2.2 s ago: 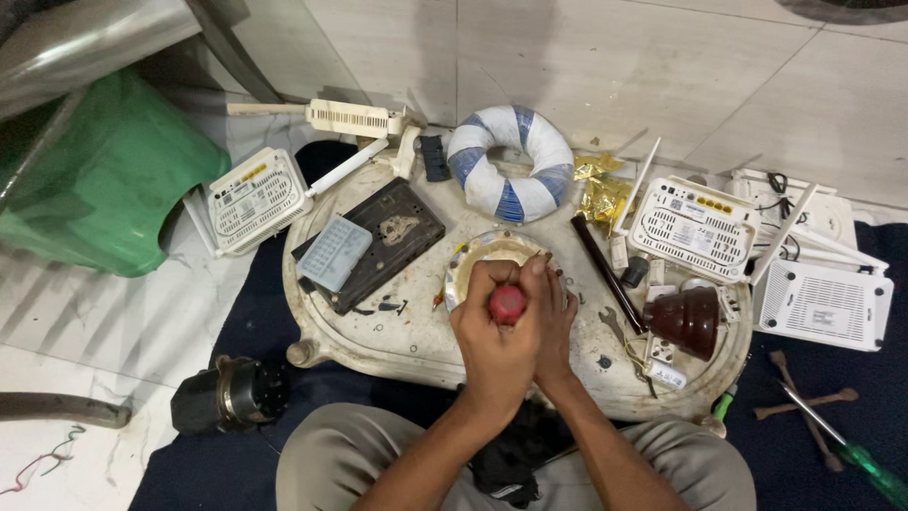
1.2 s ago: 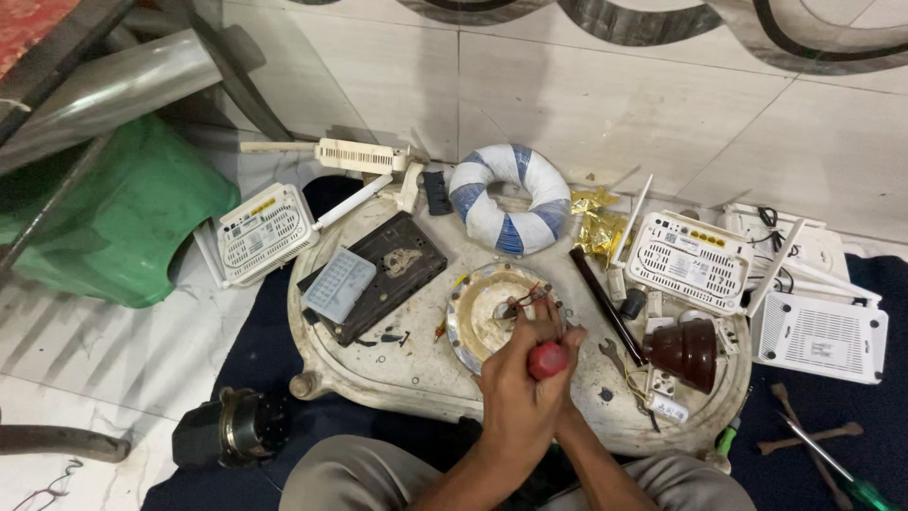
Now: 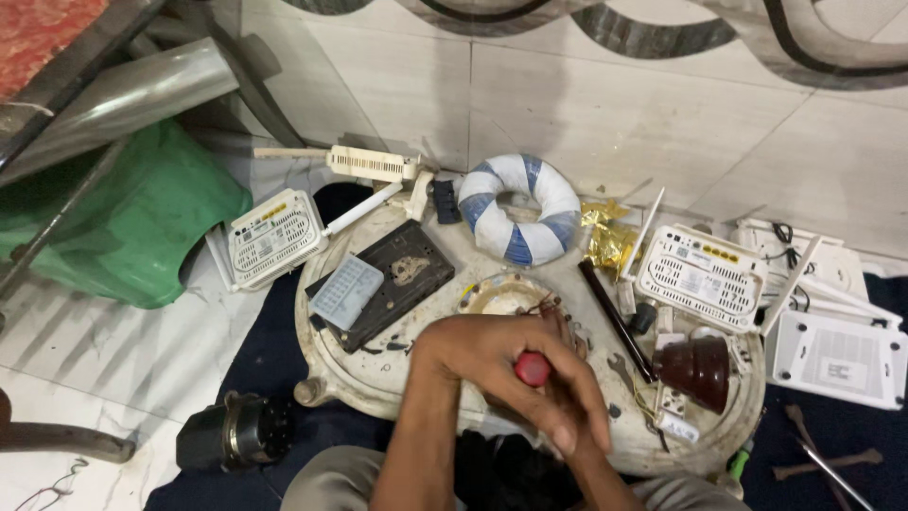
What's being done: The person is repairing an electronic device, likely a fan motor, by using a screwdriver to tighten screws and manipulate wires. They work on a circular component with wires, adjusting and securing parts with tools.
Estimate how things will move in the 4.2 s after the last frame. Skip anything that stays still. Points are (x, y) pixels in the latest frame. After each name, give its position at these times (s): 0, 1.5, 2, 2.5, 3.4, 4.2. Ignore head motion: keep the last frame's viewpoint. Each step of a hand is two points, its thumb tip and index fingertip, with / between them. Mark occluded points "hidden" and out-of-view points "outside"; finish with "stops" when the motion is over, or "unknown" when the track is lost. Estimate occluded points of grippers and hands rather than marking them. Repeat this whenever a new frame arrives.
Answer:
red-handled screwdriver: (531, 368) (530, 347) (561, 347) (534, 358) (538, 335) (507, 337)
left hand: (557, 430)/(575, 418) (547, 306)/(546, 316) (605, 400)/(610, 399) (555, 310)/(536, 302) (527, 365)/(536, 318) (516, 365)/(504, 322)
right hand: (506, 380)/(536, 330) (509, 350)/(539, 323) (495, 374)/(523, 326) (472, 379)/(511, 329) (485, 379)/(526, 321) (491, 373)/(533, 315)

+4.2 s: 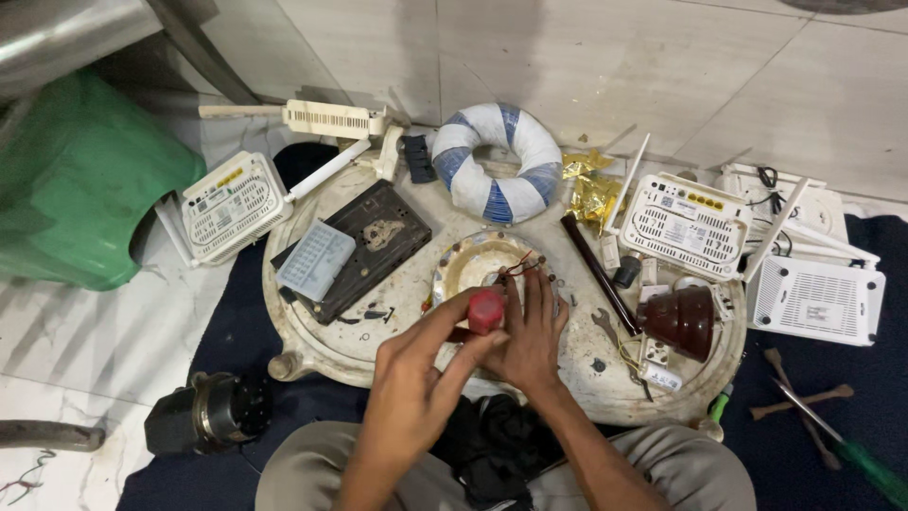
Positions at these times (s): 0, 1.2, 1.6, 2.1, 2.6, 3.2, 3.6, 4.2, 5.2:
red-handled screwdriver: (484, 312) (502, 332) (503, 327) (529, 321) (519, 333) (493, 345) (498, 340) (504, 330) (527, 354)
left hand: (494, 342)/(480, 295) (518, 329)/(479, 309) (506, 359)/(505, 302) (548, 333)/(517, 291) (523, 357)/(513, 307) (507, 373)/(512, 315) (521, 350)/(484, 317) (517, 350)/(493, 313) (528, 389)/(539, 326)
right hand: (472, 341)/(513, 279) (491, 322)/(507, 272) (472, 341)/(513, 279) (481, 333)/(508, 278) (471, 341)/(508, 280) (479, 331)/(504, 273) (485, 327)/(505, 271) (479, 343)/(504, 274) (487, 331)/(506, 276)

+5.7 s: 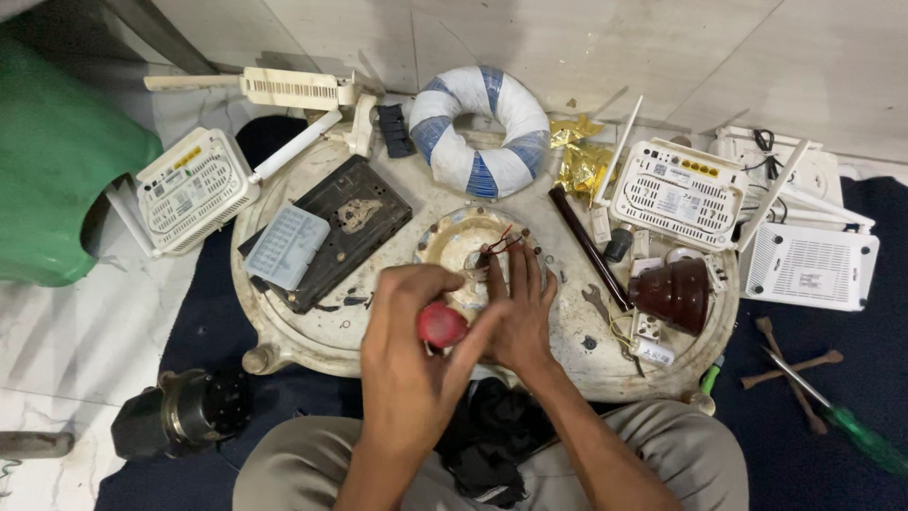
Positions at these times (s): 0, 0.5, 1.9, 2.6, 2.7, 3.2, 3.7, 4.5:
red-handled screwdriver: (441, 325) (465, 323) (492, 319) (468, 302) (481, 308) (482, 317) (453, 304) (392, 287)
left hand: (497, 312)/(446, 279) (521, 324)/(481, 264) (513, 343)/(487, 283) (514, 338)/(484, 266) (504, 346)/(497, 280) (501, 355)/(494, 285) (479, 337)/(464, 271) (432, 271)/(369, 248)
right hand: (468, 329)/(495, 257) (466, 318)/(497, 258) (459, 336)/(493, 258) (457, 337)/(507, 260) (454, 335)/(493, 261) (462, 328)/(487, 269) (461, 326)/(498, 261) (453, 351)/(505, 250)

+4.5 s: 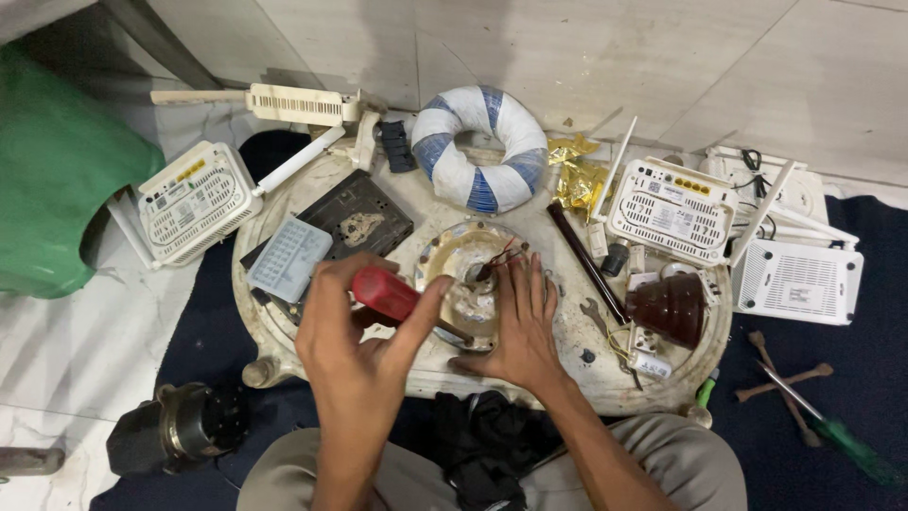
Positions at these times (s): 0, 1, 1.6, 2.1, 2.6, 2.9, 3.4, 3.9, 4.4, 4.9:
red-handled screwdriver: (402, 302) (568, 257) (603, 248) (602, 253) (570, 262) (559, 265) stops
left hand: (440, 286)/(380, 264) (490, 346)/(474, 328) (539, 369)/(527, 365) (474, 348)/(477, 343) (451, 338)/(418, 333) (471, 344)/(432, 337) (486, 355)/(468, 336) (499, 350)/(498, 346) (525, 369)/(525, 365) (493, 380)/(493, 338)
right hand: (455, 365)/(506, 264) (565, 318)/(548, 317) (599, 299)/(574, 301) (595, 300)/(575, 302) (571, 307)/(555, 313) (562, 307)/(544, 314) (564, 308)/(547, 314) stops

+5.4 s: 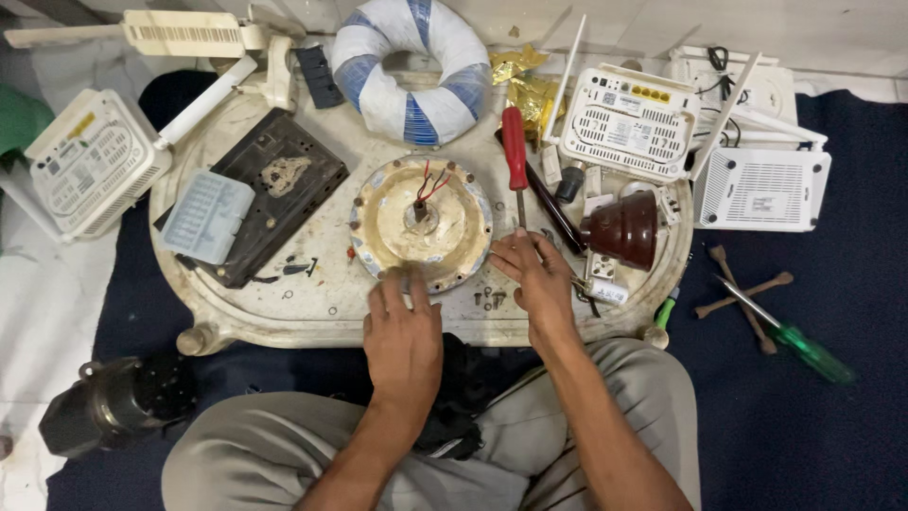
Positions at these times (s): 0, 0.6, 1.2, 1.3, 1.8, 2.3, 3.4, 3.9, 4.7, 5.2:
red-handled screwdriver: (518, 186) (551, 175) (514, 205) (510, 208) (459, 238) (402, 259) (463, 248) (459, 255) (419, 295) (423, 283)
left hand: (431, 315)/(413, 275) (411, 295)/(403, 271) (411, 291)/(409, 271) (420, 289)/(416, 263) (442, 292)/(430, 250) (426, 277)/(417, 218) (479, 273)/(456, 211) (464, 291)/(450, 220) (455, 271)/(401, 243) (456, 240)/(421, 227)
right hand: (520, 233)/(506, 244) (532, 233)/(514, 221) (479, 250)/(464, 231) (477, 253)/(460, 234) (441, 276)/(431, 259) (433, 301)/(436, 278) (465, 299)/(462, 272) (442, 308)/(442, 233) (431, 278)/(450, 221) (423, 278)/(441, 214)

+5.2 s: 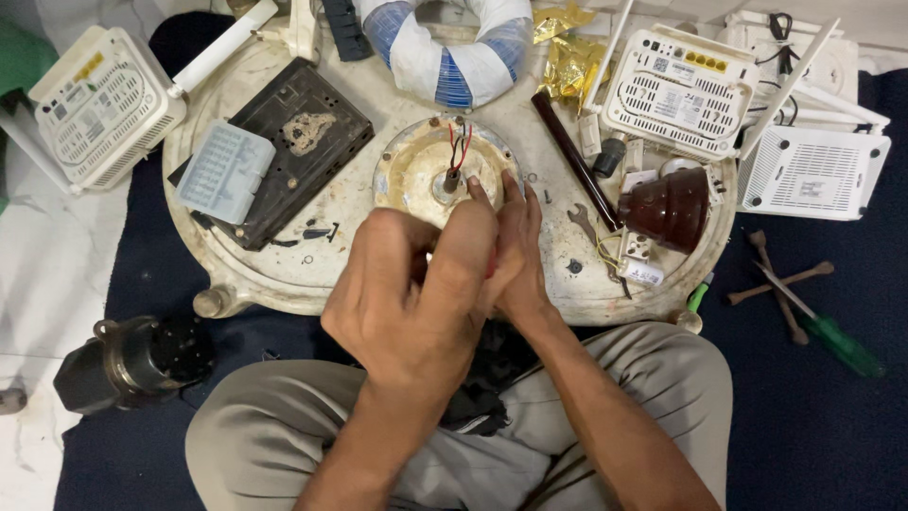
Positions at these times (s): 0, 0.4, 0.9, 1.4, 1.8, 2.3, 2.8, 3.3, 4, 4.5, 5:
red-handled screwdriver: (480, 264) (504, 268) (477, 253) (473, 275) (449, 303) (461, 297) (468, 238) (430, 242) (370, 249) (390, 231) (481, 334)
round cream fan motor with wires: (445, 186) (445, 186) (445, 186) (445, 186) (445, 186) (445, 186) (445, 186) (457, 179) (439, 192) (434, 197) (443, 214)
left hand: (515, 215)/(486, 201) (523, 297)/(539, 214) (529, 249)/(457, 216) (532, 244)/(493, 203) (498, 320)/(511, 287) (560, 299)/(494, 309) (537, 190)/(536, 193) (431, 219)/(447, 202) (428, 231)/(435, 269) (443, 188)/(448, 222) (516, 282)/(516, 292)
right hand: (450, 245)/(474, 177) (452, 257)/(480, 193) (446, 261)/(478, 193) (452, 251)/(477, 191) (449, 251)/(476, 193) (465, 251)/(488, 202) (453, 254)/(464, 212) (436, 280)/(469, 188) (455, 288)/(464, 193) (464, 301)/(455, 206) (467, 258)/(452, 205)

